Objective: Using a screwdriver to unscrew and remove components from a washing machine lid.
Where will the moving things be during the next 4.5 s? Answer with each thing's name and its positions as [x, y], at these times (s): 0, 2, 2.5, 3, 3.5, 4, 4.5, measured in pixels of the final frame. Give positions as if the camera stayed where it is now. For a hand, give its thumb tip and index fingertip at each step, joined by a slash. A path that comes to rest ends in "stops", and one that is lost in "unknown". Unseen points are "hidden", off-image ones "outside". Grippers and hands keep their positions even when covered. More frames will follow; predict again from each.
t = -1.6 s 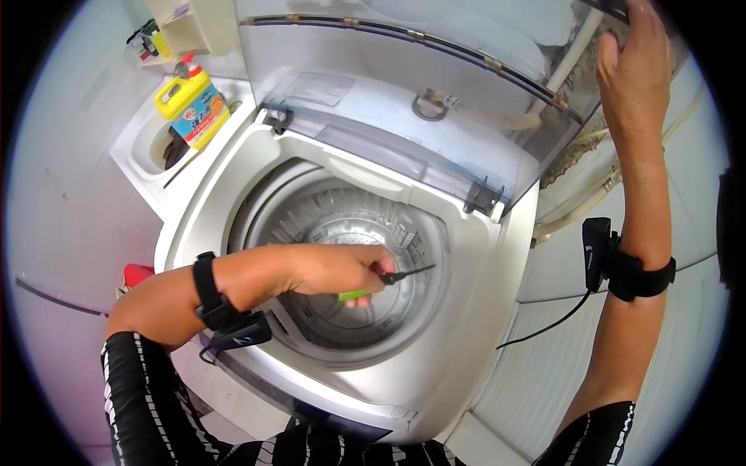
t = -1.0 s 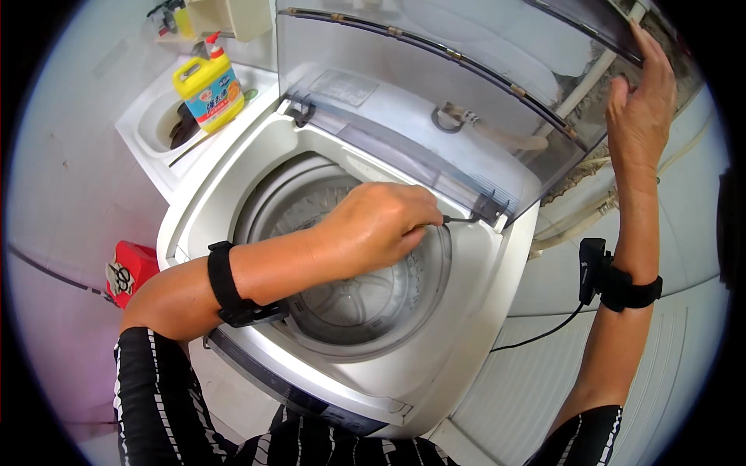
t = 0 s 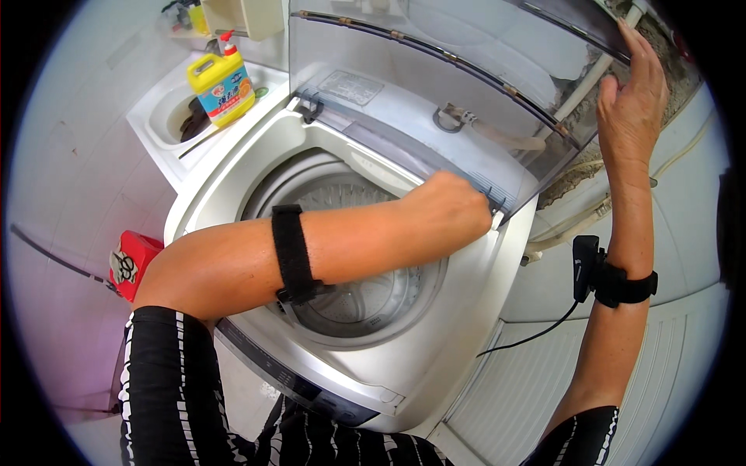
green-handled screwdriver: hidden hidden hidden [425, 216] [400, 234] [432, 205] [460, 203]
translucent folding washing machine lid: [452, 79] hidden hidden [472, 95] [470, 88] [467, 81] [467, 82]
left hand: [450, 224]/[455, 225] [467, 225]/[473, 225] [433, 222]/[442, 219] [389, 233]/[396, 227] [377, 248]/[392, 231] [403, 218]/[419, 203] [429, 214]/[443, 204]

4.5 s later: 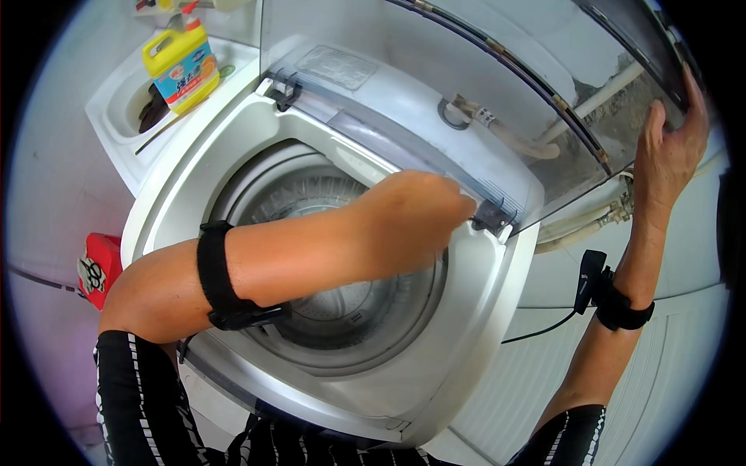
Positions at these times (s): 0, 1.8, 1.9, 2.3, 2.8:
green-handled screwdriver: [472, 218] [462, 220] [461, 217] stops
translucent folding washing machine lid: [484, 72] [491, 87] [494, 88] [517, 95] [477, 64]
left hand: [435, 230]/[452, 218] [432, 225]/[454, 212] [431, 224]/[451, 212] [433, 222]/[453, 207] [441, 211]/[456, 204]

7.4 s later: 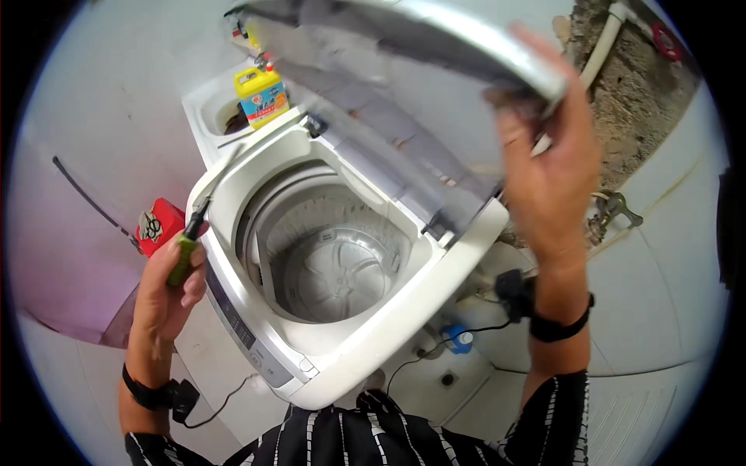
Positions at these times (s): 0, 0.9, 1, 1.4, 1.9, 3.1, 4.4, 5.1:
green-handled screwdriver: [197, 219] [146, 295] [152, 294] [171, 301] [136, 283] [227, 300] [240, 288] [232, 297]
translucent folding washing machine lid: [402, 99] [314, 225] [314, 226] [316, 229] [325, 211] [418, 105] [445, 113] [430, 120]
left hand: [175, 237]/[206, 224] [155, 309]/[168, 289] [166, 310]/[174, 292] [183, 313]/[186, 303] [152, 303]/[160, 289] [233, 317]/[228, 304] [244, 293]/[237, 282] [241, 300]/[236, 292]
right hand: [495, 97]/[515, 34] [293, 357]/[258, 332] [291, 360]/[258, 337] [287, 367]/[258, 343] [296, 345]/[266, 318] [550, 61]/[548, 71] [564, 113]/[566, 104] [556, 152]/[556, 134]

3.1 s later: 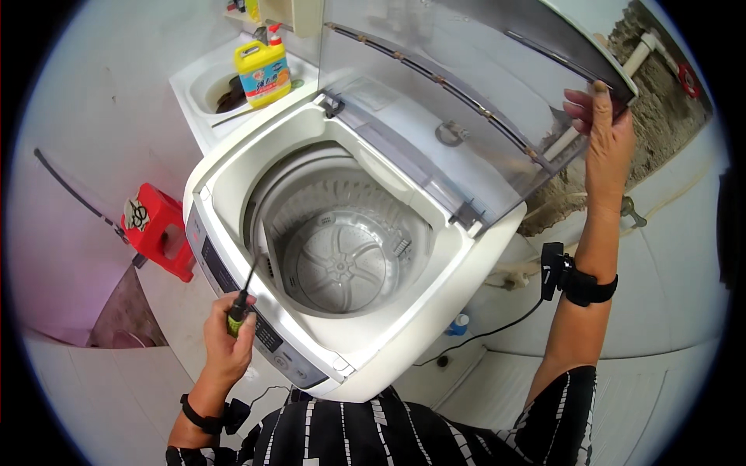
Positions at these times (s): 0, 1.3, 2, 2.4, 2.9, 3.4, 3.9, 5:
green-handled screwdriver: [241, 299] [253, 284] [245, 295] [320, 231] [432, 205] [444, 210] [439, 220] [446, 202]
translucent folding washing machine lid: [460, 96] [475, 104] [464, 110] [464, 112] [455, 114] stops
left hand: [249, 318]/[242, 303] [258, 290]/[251, 279] [255, 297]/[250, 289] [290, 250]/[294, 225] [393, 209]/[412, 195] [413, 225]/[420, 212] [408, 244]/[422, 225] [430, 189]/[433, 190]
right hand: [598, 80]/[587, 84] [599, 126]/[594, 113] [599, 165]/[590, 143] [596, 162]/[582, 141] [590, 164]/[601, 133] [595, 170]/[617, 139] [581, 189]/[611, 150] [581, 183]/[603, 141]

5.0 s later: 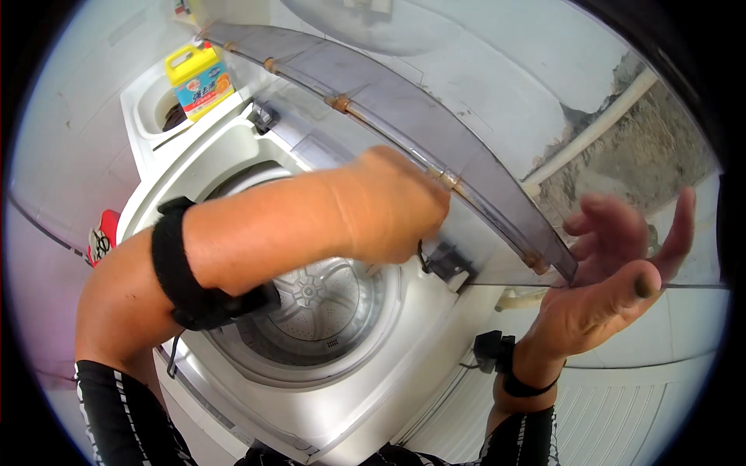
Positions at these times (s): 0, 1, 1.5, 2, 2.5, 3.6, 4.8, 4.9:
green-handled screwdriver: [420, 250] [392, 246] hidden hidden hidden hidden [404, 248] [403, 247]
translucent folding washing machine lid: [431, 134] [444, 117] [457, 108] [448, 116] [440, 126] [437, 124] [467, 109] [467, 109]
left hand: [397, 236]/[402, 233] [380, 236]/[390, 225] [380, 242]/[389, 238] [391, 272]/[390, 269] [409, 288]/[401, 293] [411, 244]/[413, 240] [385, 247]/[401, 235] [386, 248]/[401, 237]
right hand: [654, 285]/[660, 175] [668, 238]/[664, 165] [670, 227]/[665, 163] [666, 245]/[666, 168] [669, 266]/[665, 169] [659, 259]/[659, 163] [663, 214]/[658, 153] [663, 218]/[659, 156]

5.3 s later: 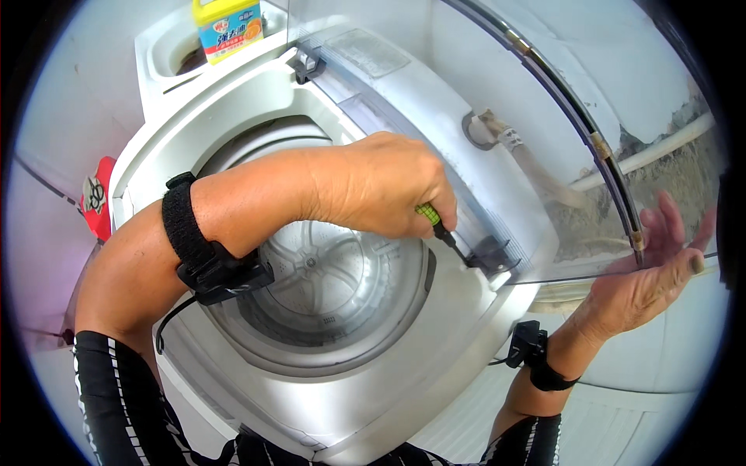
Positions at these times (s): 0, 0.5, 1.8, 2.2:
green-handled screwdriver: [442, 232] [449, 239] [448, 255] [464, 252]
left hand: [423, 234]/[440, 223] [424, 228]/[439, 227] [397, 258]/[413, 241] [420, 252]/[440, 238]
right hand: [694, 260]/[698, 207] [667, 262]/[679, 223] [608, 243]/[634, 221] [604, 241]/[624, 213]

